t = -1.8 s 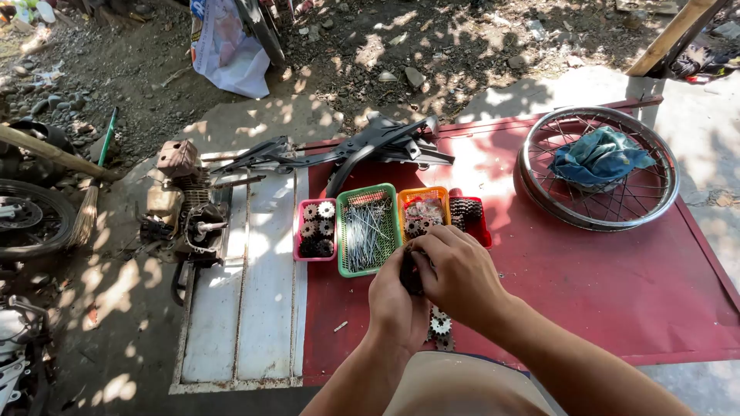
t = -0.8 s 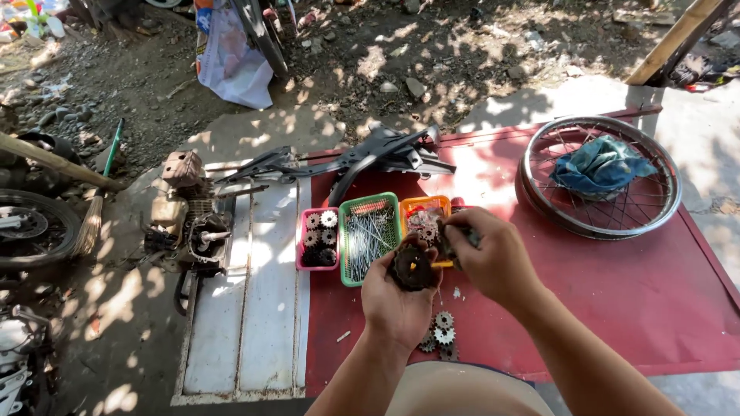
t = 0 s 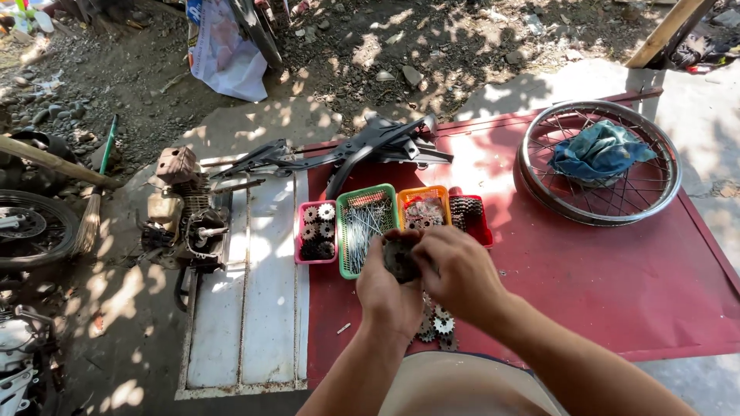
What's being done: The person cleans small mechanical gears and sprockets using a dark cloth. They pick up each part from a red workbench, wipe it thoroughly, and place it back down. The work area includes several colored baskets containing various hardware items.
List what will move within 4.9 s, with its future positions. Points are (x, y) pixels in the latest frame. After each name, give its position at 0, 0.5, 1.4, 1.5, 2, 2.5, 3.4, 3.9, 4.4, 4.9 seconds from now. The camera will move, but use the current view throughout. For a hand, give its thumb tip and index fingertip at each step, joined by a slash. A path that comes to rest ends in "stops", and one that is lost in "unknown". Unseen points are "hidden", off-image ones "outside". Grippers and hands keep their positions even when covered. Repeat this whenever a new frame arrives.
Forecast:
dark olive cloth: (409, 257) (405, 257) (435, 245) (445, 239) (436, 269) (468, 269) (487, 301) (489, 305) (468, 265) (469, 274)
small dark metal sprocket: (400, 259) (395, 259) (401, 257) (402, 253) (424, 269) (424, 271) (469, 305) (474, 307) (452, 265) (455, 273)
left hand: (368, 244)/(393, 235) (368, 240)/(391, 235) (374, 238)/(392, 231) (374, 233)/(392, 227) (414, 246)/(434, 238) (404, 246)/(430, 240) (474, 281)/(501, 294) (477, 284)/(500, 290) (442, 232)/(474, 225) (434, 240)/(469, 229)
right hand: (418, 259)/(419, 256) (413, 262)/(420, 262) (429, 250)/(430, 244) (442, 238)/(438, 234) (440, 278)/(427, 247) (467, 286)/(468, 258) (483, 315)/(483, 293) (499, 325)/(493, 296) (466, 274)/(462, 242) (484, 283)/(474, 261)

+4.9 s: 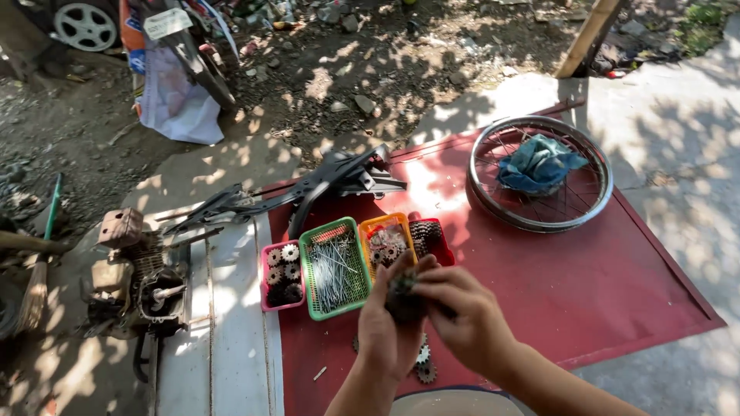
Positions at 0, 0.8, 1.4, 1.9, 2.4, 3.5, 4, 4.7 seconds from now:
dark olive cloth: (412, 299) (441, 321) (401, 317) (446, 282) (444, 254) (438, 288) (410, 318) (417, 323)
small dark metal sprocket: (401, 298) (426, 306) (415, 316) (408, 322) hidden hidden hidden hidden
left hand: (378, 268)/(411, 253) (417, 278)/(425, 274) (379, 298)/(418, 282) (381, 297)/(416, 298) (429, 264)/(433, 265) (389, 276)/(394, 277) (386, 339)/(383, 336) (401, 333)/(403, 327)
right hand: (427, 307)/(415, 287) (443, 293)/(428, 288) (399, 313)/(399, 306) (439, 268)/(428, 259) (443, 250)/(442, 247) (431, 275)/(421, 273) (404, 315)/(405, 302) (417, 308)/(420, 302)

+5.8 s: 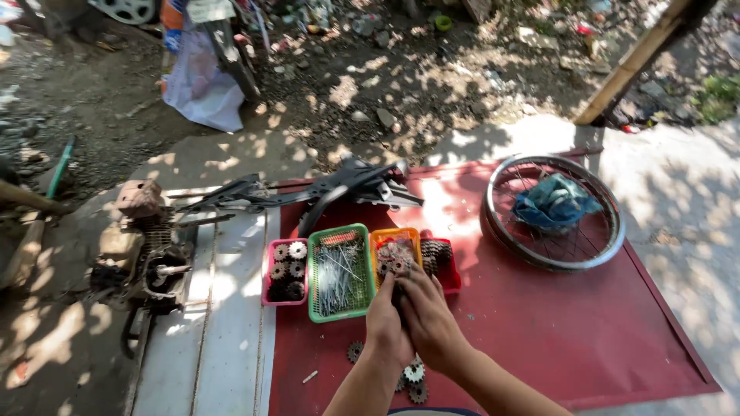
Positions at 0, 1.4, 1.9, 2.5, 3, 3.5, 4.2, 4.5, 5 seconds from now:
dark olive cloth: (400, 297) (399, 327) (340, 329) (351, 349) (389, 318) (429, 314) (403, 345) (404, 326) (446, 310)
small brownish metal sprocket: (398, 289) (387, 299) (335, 324) (337, 328) (380, 312) (411, 307) (393, 309) (396, 312) (408, 321)
left hand: (386, 276)/(412, 270) (360, 290)/(392, 278) (308, 328)/(333, 310) (295, 324)/(330, 307) (352, 301)/(387, 287) (394, 292)/(403, 286) (376, 297)/(404, 287) (382, 297)/(409, 280) (392, 313)/(426, 309)
right hand: (400, 300)/(396, 278) (399, 343)/(382, 320) (345, 343)/(319, 329) (351, 363)/(325, 353) (387, 326)/(369, 308) (432, 312)/(419, 293) (419, 366)/(396, 340) (415, 340)/(400, 315) (446, 323)/(438, 292)

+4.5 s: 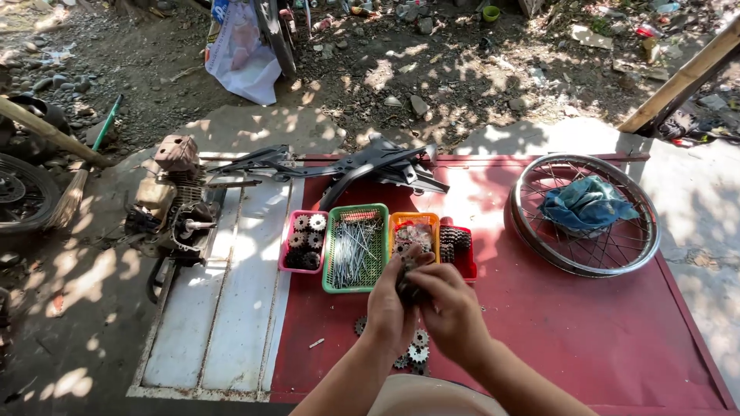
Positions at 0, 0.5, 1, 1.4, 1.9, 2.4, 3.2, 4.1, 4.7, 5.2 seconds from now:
dark olive cloth: (412, 287) (452, 269) (445, 279) (438, 300) (441, 293) (430, 286) (457, 301) (461, 305) (469, 306) (452, 305)
small brownish metal sprocket: (407, 278) (417, 285) (423, 290) (429, 294) (426, 296) (428, 295) (430, 292) (438, 299) (444, 305) (436, 304)
left hand: (394, 259)/(422, 248) (401, 270)/(434, 272) (434, 305)/(441, 310) (419, 283)/(433, 302) (413, 280)/(426, 317) (435, 286)/(424, 308) (422, 316)/(433, 287) (432, 317)/(438, 300) (442, 319)/(441, 307) (428, 315)/(428, 313)
right hand: (420, 302)/(409, 276) (451, 282)/(447, 251) (438, 280)/(429, 272) (441, 307)/(422, 285) (440, 273)/(431, 267) (426, 295)/(429, 290) (444, 291)/(437, 285) (453, 284)/(446, 285) (462, 280)/(453, 281) (447, 287)/(452, 295)

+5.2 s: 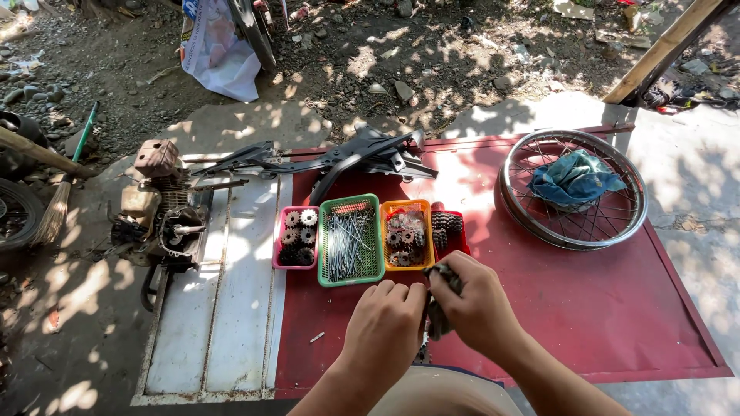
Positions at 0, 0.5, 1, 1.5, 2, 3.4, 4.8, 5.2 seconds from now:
dark olive cloth: (441, 297) (438, 308) (450, 306) (452, 293) (446, 302) (435, 305) (440, 313) (444, 306)
left hand: (417, 309)/(416, 307) (413, 304)/(418, 286) (419, 301)/(420, 286) (429, 305)/(429, 277) (423, 302)/(427, 286) (408, 302)/(408, 293) (415, 317)/(424, 297) (422, 309)/(422, 289)
right hand: (435, 279)/(440, 287) (430, 299)/(420, 283) (440, 293)/(430, 281) (453, 256)/(441, 266) (440, 283)/(435, 285) (433, 299)/(427, 288) (439, 303)/(428, 291) (447, 275)/(435, 283)

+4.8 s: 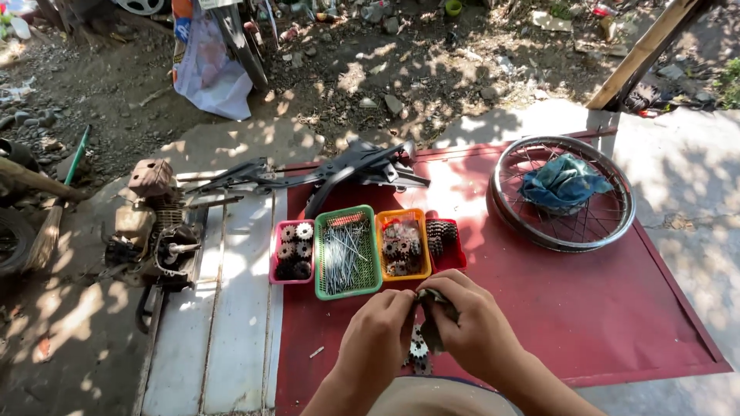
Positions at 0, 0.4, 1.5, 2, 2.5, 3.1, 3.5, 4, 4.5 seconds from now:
dark olive cloth: (434, 317) (438, 310) (430, 312) (440, 312) (440, 312) (432, 304) (414, 311) (440, 308) (431, 309)
right hand: (432, 307)/(421, 295) (439, 279)/(428, 288) (427, 312)/(422, 294) (435, 294)/(424, 288) (435, 303)/(427, 289) (431, 278)/(420, 277) (419, 320)/(411, 297) (439, 279)/(427, 279) (433, 296)/(425, 295)

